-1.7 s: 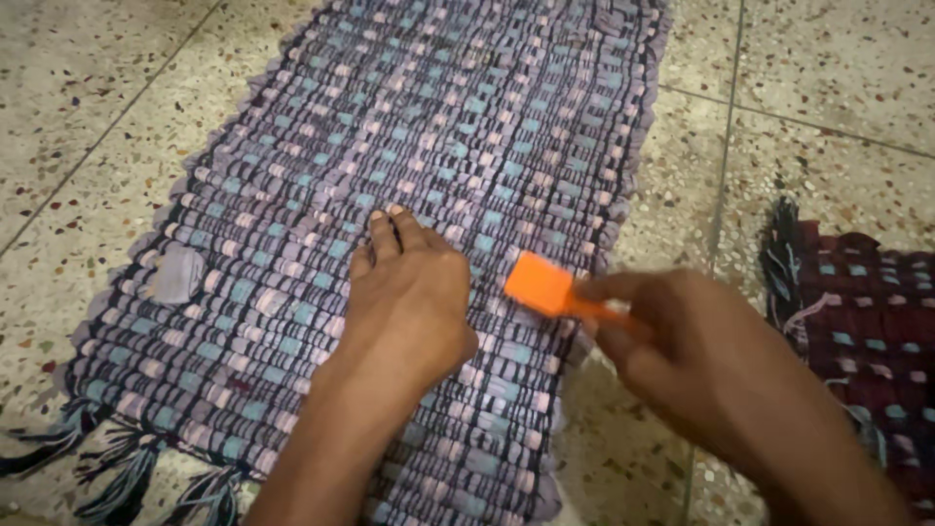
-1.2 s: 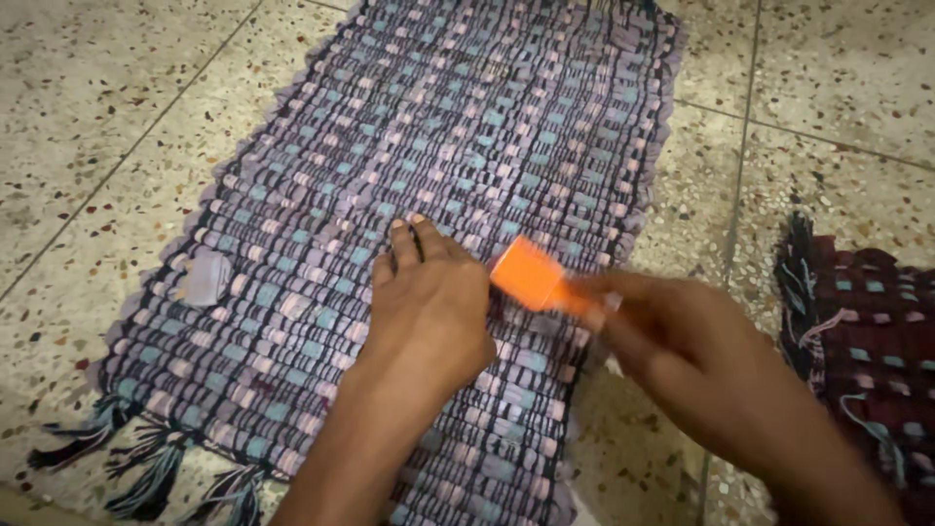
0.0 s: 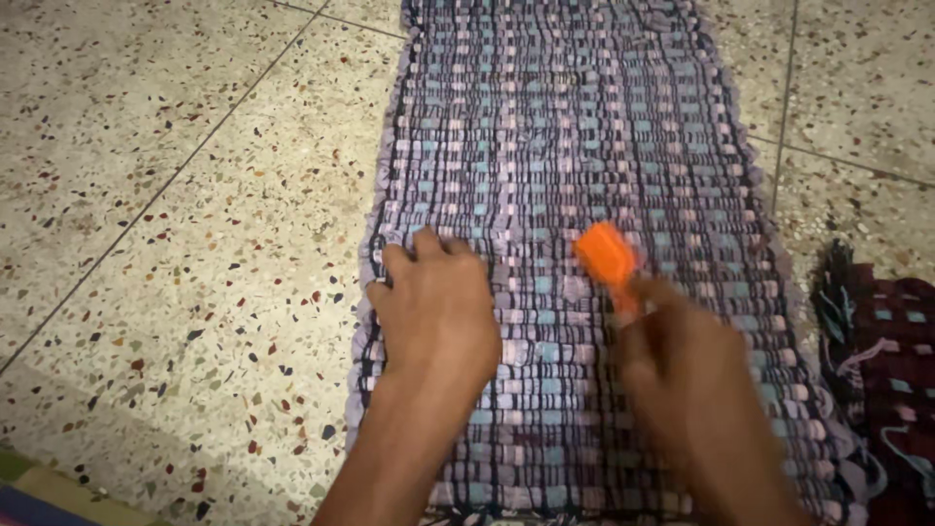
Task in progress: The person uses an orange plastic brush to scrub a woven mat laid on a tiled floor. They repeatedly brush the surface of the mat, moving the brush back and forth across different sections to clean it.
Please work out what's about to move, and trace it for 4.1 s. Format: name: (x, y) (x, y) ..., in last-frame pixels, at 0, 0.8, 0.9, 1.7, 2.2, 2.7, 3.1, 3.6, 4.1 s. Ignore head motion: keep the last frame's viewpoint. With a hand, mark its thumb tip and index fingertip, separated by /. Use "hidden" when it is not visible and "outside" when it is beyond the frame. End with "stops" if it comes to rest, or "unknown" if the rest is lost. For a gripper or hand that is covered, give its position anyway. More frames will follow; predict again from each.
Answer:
orange plastic brush: (621, 285) (424, 184) (418, 225) (408, 224) (504, 256) (453, 219) (521, 259) (577, 285) (532, 256)
left hand: (470, 311)/(453, 256) (422, 219)/(420, 230) (424, 243)/(419, 256) (423, 257)/(401, 224) (497, 292)/(505, 265) (450, 254)/(443, 252) (497, 274)/(507, 280) (548, 316)/(542, 305) (491, 272)/(496, 272)
right hand: (628, 324)/(631, 292) (584, 300)/(604, 259) (581, 306)/(604, 271) (577, 322)/(599, 279) (578, 325)/(598, 280) (578, 322)/(597, 279) (574, 324)/(594, 281) (571, 332)/(591, 292) (566, 327)/(590, 284)

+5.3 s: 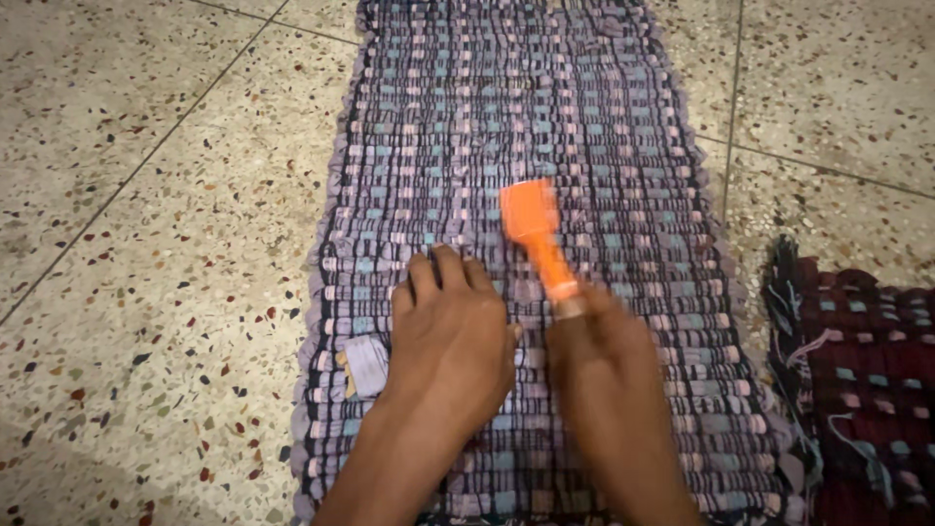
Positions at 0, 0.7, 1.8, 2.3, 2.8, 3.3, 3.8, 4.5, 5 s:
orange plastic brush: (546, 256) (538, 265) (626, 251) (602, 278) (535, 314) (632, 273) (635, 286) (522, 303) (548, 343)
left hand: (506, 328)/(462, 261) (492, 331)/(459, 259) (526, 387)/(460, 276) (532, 360)/(453, 253) (506, 340)/(470, 254) (497, 335)/(464, 251) (488, 292)/(478, 285) (508, 338)/(520, 282) (520, 369)/(543, 345)
right hand: (570, 320)/(550, 309) (553, 318)/(545, 265) (629, 299)/(623, 266) (617, 330)/(616, 287) (582, 364)/(571, 324) (668, 324)/(662, 290) (655, 333)/(657, 304) (660, 355)/(675, 327) (672, 369)/(689, 318)

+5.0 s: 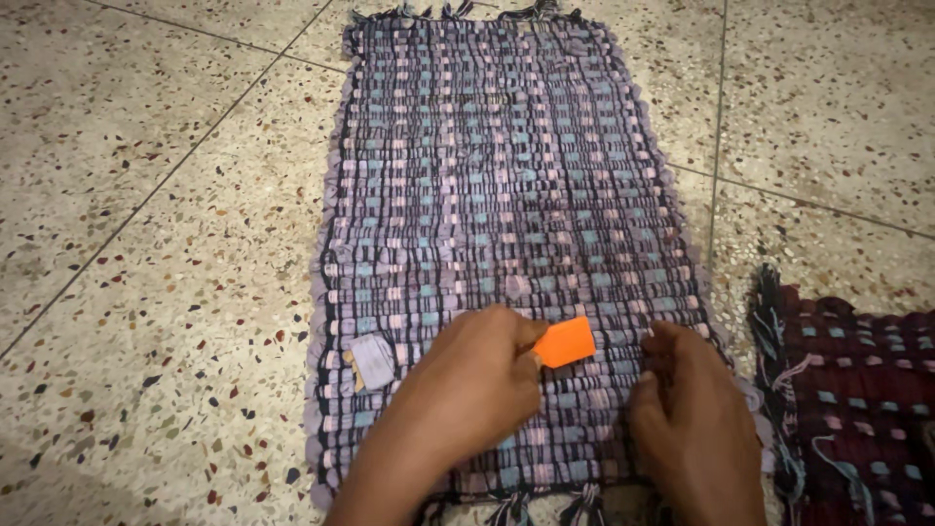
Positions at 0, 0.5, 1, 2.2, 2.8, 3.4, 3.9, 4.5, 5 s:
orange plastic brush: (538, 352) (542, 394) (557, 431) (658, 285) (597, 297) (615, 292) (590, 293) (580, 298) (469, 273)
left hand: (513, 375)/(533, 354) (517, 393)/(543, 378) (531, 412)/(553, 398) (535, 325)/(500, 276) (521, 383)/(478, 301) (519, 382)/(477, 302) (500, 389)/(396, 282) (494, 345)/(440, 311) (473, 289)/(476, 318)
right hand: (649, 376)/(663, 330) (634, 371)/(662, 332) (641, 369)/(663, 330) (677, 334)/(666, 319) (662, 335)/(638, 366) (659, 335)/(634, 362) (616, 341)/(594, 324) (576, 350)/(565, 321) (498, 360)/(496, 325)

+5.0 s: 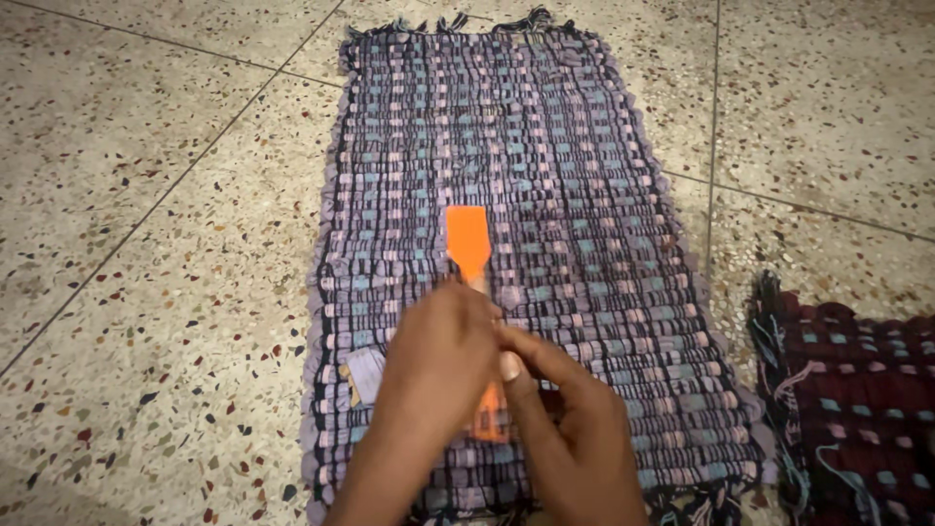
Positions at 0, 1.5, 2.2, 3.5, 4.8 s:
orange plastic brush: (473, 281) (449, 257) (737, 326) (605, 338) (665, 332)
left hand: (478, 296)/(480, 326) (445, 300)/(456, 278) (574, 435)/(550, 328) (483, 380)/(456, 281) (485, 387)/(466, 287)
right hand: (503, 368)/(501, 333) (527, 376)/(548, 322) (703, 333)/(667, 325) (599, 356)/(608, 328) (641, 378)/(659, 337)

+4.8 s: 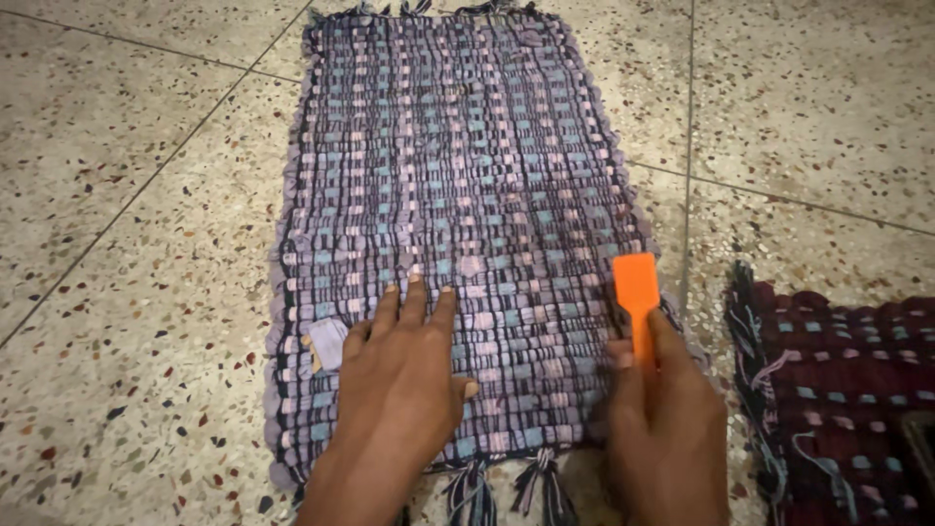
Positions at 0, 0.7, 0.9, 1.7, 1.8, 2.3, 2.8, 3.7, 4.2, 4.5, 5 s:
orange plastic brush: (641, 321) (511, 331) (621, 307) (495, 298) (492, 281) (370, 276) (400, 264) (479, 259) (633, 284) (484, 364) (525, 359)
left hand: (465, 384)/(443, 283) (471, 384)/(442, 291) (463, 386)/(445, 285) (503, 322)/(498, 355) (486, 310)/(489, 329) (374, 290)/(360, 314) (399, 314)/(388, 320) (469, 305)/(465, 309) (496, 342)/(450, 297) (461, 370)/(415, 298) (465, 376)/(416, 302)
right hand: (619, 367)/(637, 326) (525, 382)/(531, 333) (607, 343)/(626, 299) (514, 364)/(501, 320) (545, 353)/(526, 331) (544, 385)/(566, 342) (480, 402)/(563, 317) (519, 369)/(554, 308) (616, 360)/(619, 333) (518, 394)/(512, 383) (565, 381)/(564, 366)

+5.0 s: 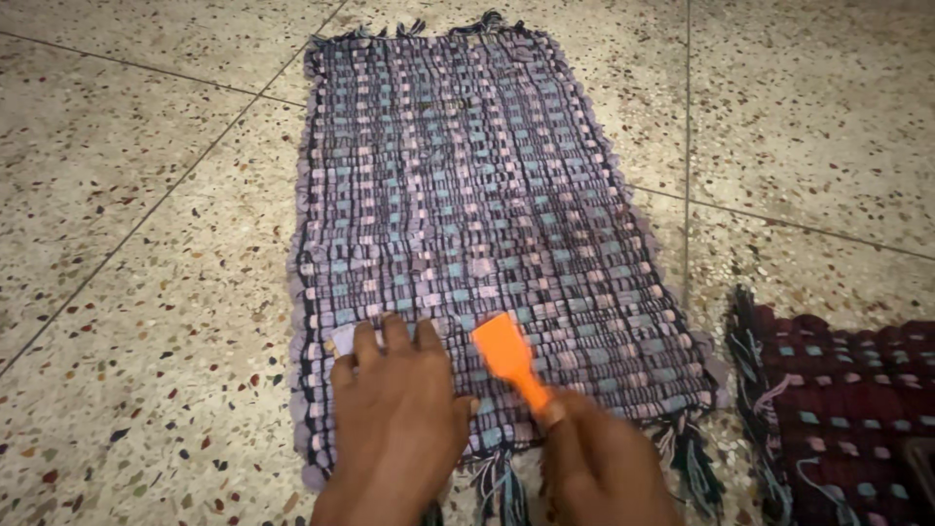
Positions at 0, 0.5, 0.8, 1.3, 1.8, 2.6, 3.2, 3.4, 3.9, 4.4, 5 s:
orange plastic brush: (527, 384) (569, 388) (564, 514) (560, 406) (529, 500) (494, 451) (561, 490) (595, 441) (579, 479) (539, 450) (553, 495)
purple and teal woven mat: (467, 200) (467, 200) (460, 203) (476, 182) (476, 182) (476, 182) (476, 182) (476, 182) (476, 182) (476, 182) (456, 186)
left hand: (467, 403)/(418, 326) (417, 382)/(391, 313) (398, 398)/(381, 322) (427, 346)/(406, 288) (409, 330)/(416, 294) (411, 295)/(411, 283) (449, 308)/(427, 288) (484, 342)/(475, 296) (485, 360)/(482, 328) (488, 333)/(477, 363) (469, 325)/(435, 413)
right hand: (569, 409)/(567, 392) (587, 433)/(574, 422) (576, 486)/(563, 458) (606, 468)/(569, 425) (532, 497)/(509, 459) (532, 501)/(498, 454) (559, 492)/(534, 455) (576, 492)/(551, 461) (597, 505)/(574, 486) (580, 494)/(561, 471) (593, 496)/(575, 475)

